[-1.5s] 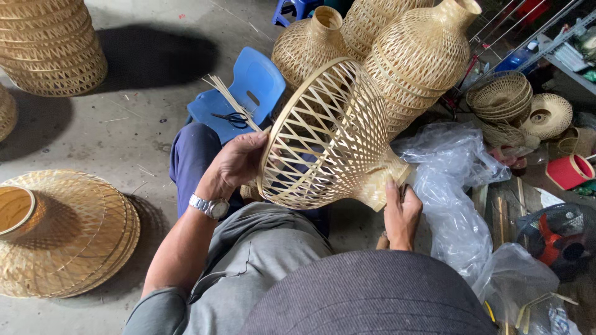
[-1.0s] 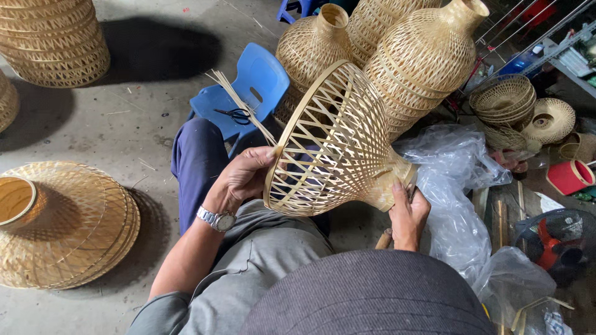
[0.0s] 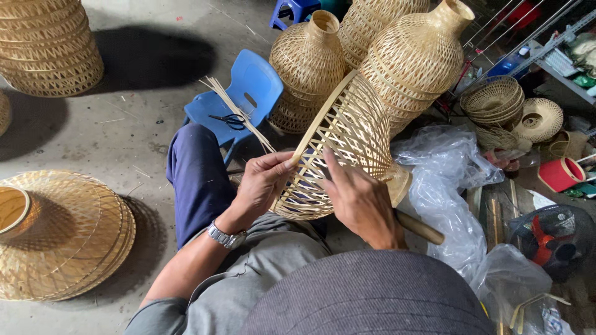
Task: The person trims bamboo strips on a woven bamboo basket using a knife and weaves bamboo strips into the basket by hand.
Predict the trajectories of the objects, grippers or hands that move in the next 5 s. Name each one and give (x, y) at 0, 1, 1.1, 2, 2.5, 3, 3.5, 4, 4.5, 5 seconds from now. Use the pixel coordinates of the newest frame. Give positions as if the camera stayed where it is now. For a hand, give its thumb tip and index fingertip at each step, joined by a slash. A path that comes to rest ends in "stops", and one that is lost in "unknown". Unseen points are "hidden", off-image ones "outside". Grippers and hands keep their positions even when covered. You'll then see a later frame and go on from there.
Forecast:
open-weave bamboo basket: (343, 149) (342, 148) (342, 148) (335, 143) (316, 141) (317, 137) (328, 114) (316, 116) (325, 113) (321, 124)
wooden-handled knife: (382, 207) (374, 207) (375, 207) (369, 204) (374, 208) (379, 212) (376, 207) (365, 209) (368, 209) (372, 211)
left hand: (289, 161)/(299, 154) (291, 159)/(300, 152) (291, 158)/(300, 152) (289, 156)/(298, 150) (260, 145)/(261, 126) (261, 146)/(261, 131) (258, 141)/(254, 120) (275, 137)/(245, 119) (258, 141)/(253, 131) (257, 120)/(263, 114)
right hand: (324, 182)/(331, 146) (308, 178)/(313, 139) (308, 178)/(310, 140) (319, 155)/(320, 131) (400, 162)/(402, 178) (366, 175)/(374, 188) (370, 174)/(374, 182) (357, 180)/(362, 187) (366, 182)/(367, 185) (364, 184)/(368, 186)

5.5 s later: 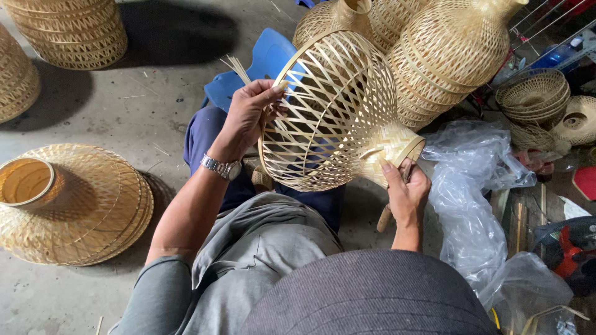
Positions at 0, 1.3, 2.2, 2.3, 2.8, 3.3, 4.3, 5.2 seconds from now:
open-weave bamboo basket: (335, 116) (352, 128) (353, 130) (354, 130) (342, 131) stops
wooden-handled knife: (395, 195) (386, 178) (384, 184) (384, 184) (387, 186) (375, 181) (376, 197) (373, 206)
left hand: (278, 85)/(281, 88) (295, 128)/(301, 122) (300, 128)/(306, 121) (299, 127)/(305, 120) (285, 119)/(291, 113) (288, 121)/(295, 115) (313, 122)/(309, 118) (304, 129)/(311, 122)
right hand: (387, 164)/(388, 167) (344, 159)/(349, 140) (340, 163)/(348, 147) (347, 159)/(353, 147) (355, 168)/(354, 157) (336, 166)/(334, 146) (325, 179)/(329, 154) (316, 189)/(329, 149)

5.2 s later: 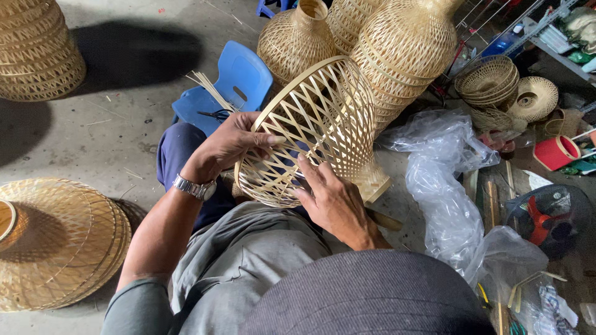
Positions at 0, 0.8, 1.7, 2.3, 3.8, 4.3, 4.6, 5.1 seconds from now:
wooden-handled knife: (352, 205) (355, 204) (349, 203) (344, 187) (349, 190) (353, 194) (356, 211) (345, 215)
left hand: (276, 138)/(282, 130) (280, 139)/(286, 131) (276, 142)/(282, 133) (280, 145)/(287, 133) (282, 147)/(289, 135) (268, 123)/(279, 129) (262, 124)/(273, 123) (252, 125)/(262, 121)
right hand: (295, 195)/(303, 155) (299, 198)/(306, 156) (300, 193)/(305, 158) (305, 173)/(309, 153) (308, 180)/(309, 156) (316, 180)/(317, 158) (350, 175)/(339, 165) (352, 183)/(336, 178)

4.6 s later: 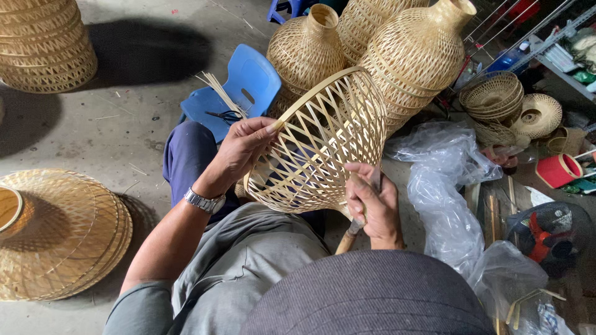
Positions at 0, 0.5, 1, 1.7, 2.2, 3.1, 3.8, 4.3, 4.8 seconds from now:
open-weave bamboo basket: (322, 144) (318, 142) (321, 148) (318, 144) (323, 143) (322, 138) (321, 137) (301, 136) (282, 137)
wooden-handled knife: (359, 216) (349, 219) (339, 220) (342, 221) (346, 216) (342, 209) (344, 203) (338, 213) (318, 215)
left hand: (271, 127)/(282, 126) (262, 126)/(271, 123) (267, 149)/(276, 132) (262, 141)/(270, 128) (269, 156)/(275, 130) (279, 141)/(283, 132) (277, 141)/(281, 133) (245, 146)/(250, 133) (223, 163)/(243, 145)
right hand: (355, 180)/(345, 170) (357, 189)/(341, 183) (326, 201)/(315, 198) (330, 195)/(320, 190) (355, 181)/(338, 176) (353, 170)/(335, 164) (346, 180)/(338, 169) (326, 192)/(322, 176) (307, 197)/(295, 192)

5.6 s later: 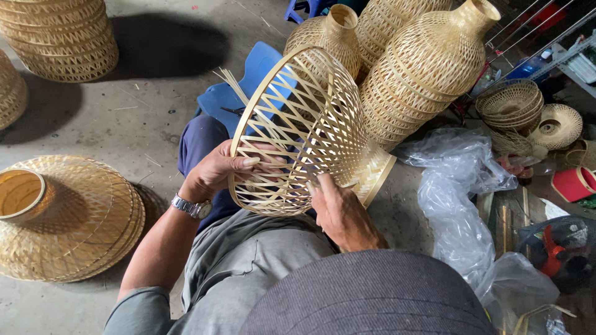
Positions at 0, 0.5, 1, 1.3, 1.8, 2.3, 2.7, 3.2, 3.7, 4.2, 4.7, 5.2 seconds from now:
open-weave bamboo basket: (305, 138) (306, 138) (311, 140) (308, 139) (313, 138) (316, 138) (318, 138) (303, 134) (291, 125) (296, 110) (294, 107) (269, 99)
wooden-handled knife: (331, 200) (328, 207) (335, 214) (334, 208) (336, 210) (331, 196) (361, 187) (434, 125) (365, 207) (360, 194) (346, 195) (314, 202)
left hand: (251, 161)/(275, 147) (254, 162)/(279, 149) (263, 171)/(288, 162) (260, 166)/(283, 154) (257, 144)/(280, 145) (261, 142)/(284, 145) (263, 144)/(284, 146) (242, 132)/(252, 123) (216, 121)/(226, 114) (233, 105)/(240, 96) (228, 108)/(232, 107) (198, 114)/(202, 112)
right hand: (314, 190)/(315, 179) (313, 192)/(313, 182) (314, 187)/(317, 189) (317, 191)/(322, 195) (310, 192)/(312, 182) (308, 173)/(309, 164) (313, 169)/(319, 179) (411, 130)/(417, 146) (362, 178)/(366, 169) (353, 160)/(359, 161) (341, 170)/(342, 175) (314, 203)/(308, 209)

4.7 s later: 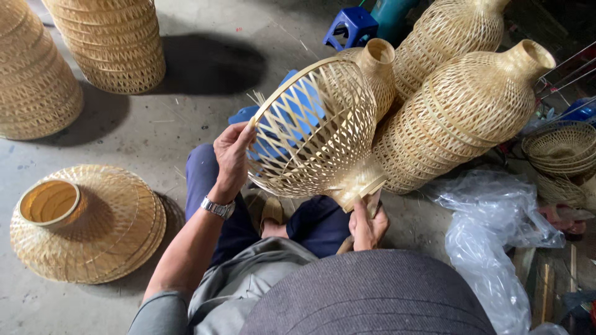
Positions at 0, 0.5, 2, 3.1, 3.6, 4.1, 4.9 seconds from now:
open-weave bamboo basket: (317, 132) (293, 121) (214, 87) (225, 115) (290, 156) (291, 170) (286, 153)
wooden-handled knife: (360, 228) (328, 225) (285, 166) (269, 189) hidden hidden hidden
flat bamboo strip: hidden hidden hidden (318, 157) (393, 230) (366, 212) (294, 136)
left hand: (251, 128)/(256, 126) (222, 131)/(226, 128) (160, 147)/(160, 142) (173, 165)/(169, 158) (234, 120)/(240, 114) (282, 100)/(284, 108) (276, 139)/(264, 90)
right hand: (358, 200)/(359, 204) (328, 226)/(321, 231) (281, 153)/(281, 144) (315, 186)/(314, 174) (397, 197)/(397, 202) (365, 211)/(358, 216) (322, 169)/(318, 163)

